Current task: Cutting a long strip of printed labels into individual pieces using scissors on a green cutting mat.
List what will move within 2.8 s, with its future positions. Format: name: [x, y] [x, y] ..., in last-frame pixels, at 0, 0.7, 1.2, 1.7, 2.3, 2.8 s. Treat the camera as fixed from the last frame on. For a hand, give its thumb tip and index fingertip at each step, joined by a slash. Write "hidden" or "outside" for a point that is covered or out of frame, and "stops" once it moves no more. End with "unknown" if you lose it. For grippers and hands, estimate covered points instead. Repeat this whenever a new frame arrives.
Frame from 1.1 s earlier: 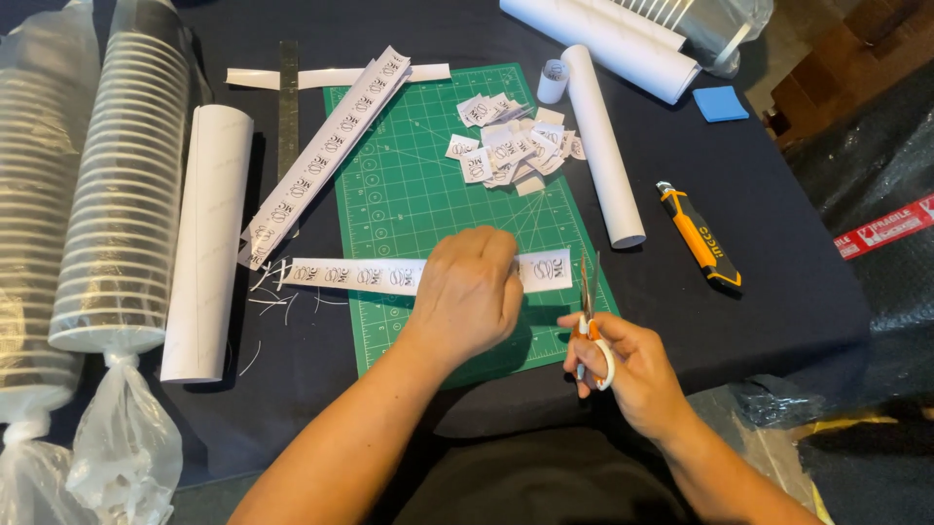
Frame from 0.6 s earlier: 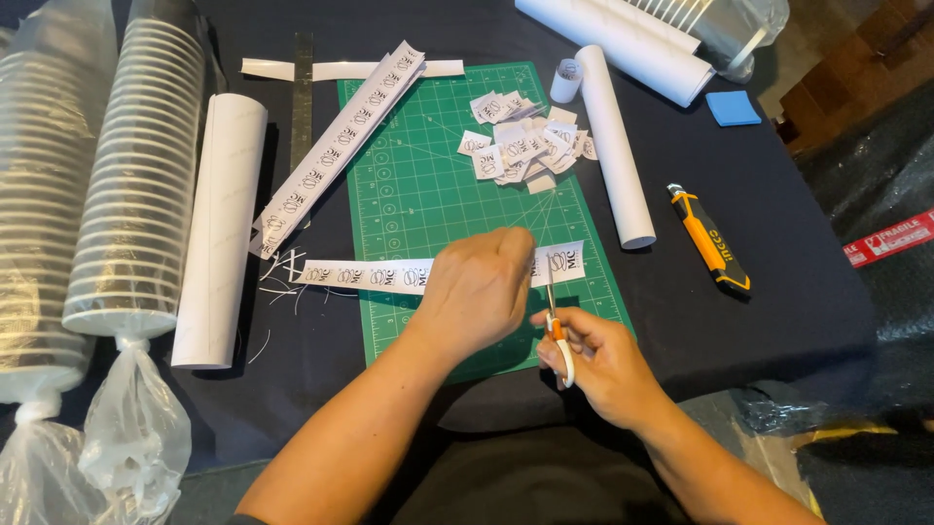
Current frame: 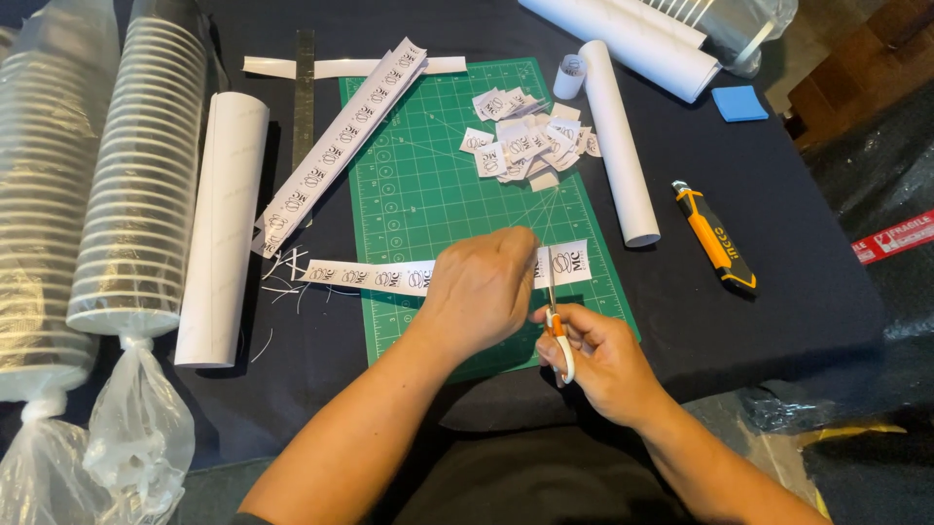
scissors with orange and white handles: [556, 321] [553, 322] [553, 323] [590, 275] [572, 334] [556, 320]
long strip of printed labels: [438, 274] [438, 276] [437, 277] [443, 280] [462, 268] [466, 270]
left hand: [525, 256]/[521, 269] [523, 255]/[520, 269] [519, 252]/[523, 270] [539, 274]/[541, 287] [525, 245]/[512, 260] [526, 248]/[513, 269]
right hand: [541, 343]/[532, 320] [537, 344]/[533, 321] [538, 344]/[535, 324] [557, 291]/[568, 265] [557, 354]/[544, 334] [538, 341]/[532, 323]

